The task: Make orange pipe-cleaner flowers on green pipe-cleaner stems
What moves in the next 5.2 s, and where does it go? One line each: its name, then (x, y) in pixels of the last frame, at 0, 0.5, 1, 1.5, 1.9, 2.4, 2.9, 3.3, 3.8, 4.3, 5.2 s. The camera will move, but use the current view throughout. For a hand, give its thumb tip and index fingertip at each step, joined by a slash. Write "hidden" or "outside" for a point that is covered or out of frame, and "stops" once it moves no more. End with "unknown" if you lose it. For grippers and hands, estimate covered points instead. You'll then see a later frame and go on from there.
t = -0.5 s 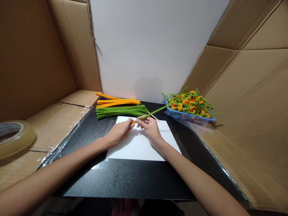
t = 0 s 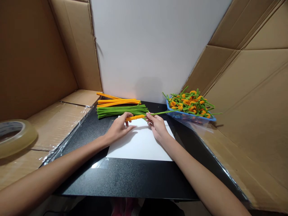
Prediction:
left hand: (135, 125)/(133, 117) (134, 121)/(132, 119) (131, 118)/(131, 116) (130, 116)/(128, 115) (131, 116)/(128, 115) (131, 118)/(130, 116) (131, 118)/(130, 115) (133, 119)/(131, 116) (132, 119)/(132, 116) (132, 119)/(133, 116) (131, 117)/(128, 115)

